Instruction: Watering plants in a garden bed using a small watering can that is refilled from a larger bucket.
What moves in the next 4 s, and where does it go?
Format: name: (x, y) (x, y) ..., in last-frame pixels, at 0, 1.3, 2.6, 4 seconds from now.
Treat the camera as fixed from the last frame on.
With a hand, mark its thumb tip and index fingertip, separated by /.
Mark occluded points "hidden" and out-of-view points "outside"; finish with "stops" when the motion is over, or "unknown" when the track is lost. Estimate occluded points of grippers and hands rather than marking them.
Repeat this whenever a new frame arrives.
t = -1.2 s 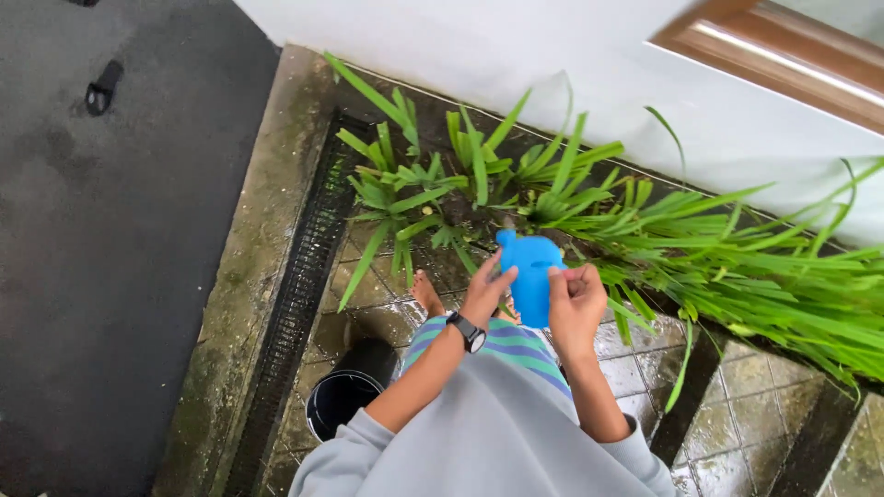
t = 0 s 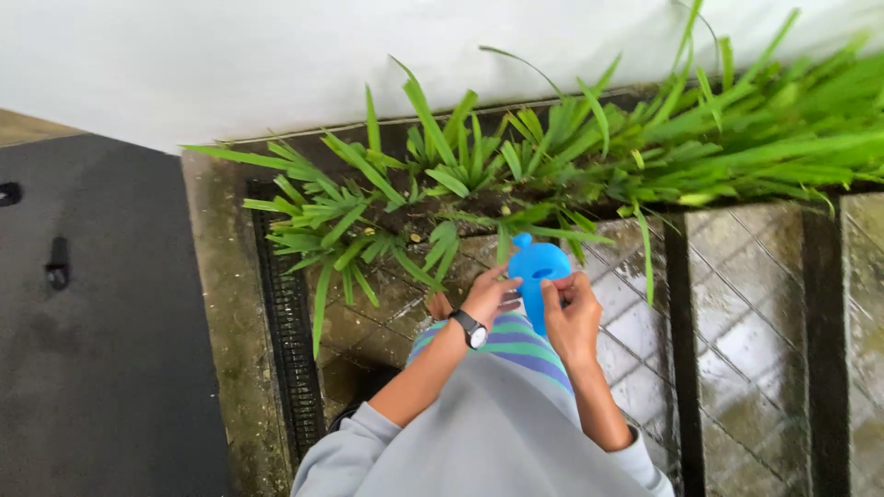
small blue watering can: (540, 276) (633, 242) (404, 299) (328, 366)
left hand: (523, 280)/(512, 267) (634, 242)/(605, 224) (357, 271)/(389, 275) (201, 406)/(206, 396)
right hand: (549, 285)/(553, 291) (642, 260)/(638, 267) (393, 325)/(398, 329) (324, 388)/(332, 384)

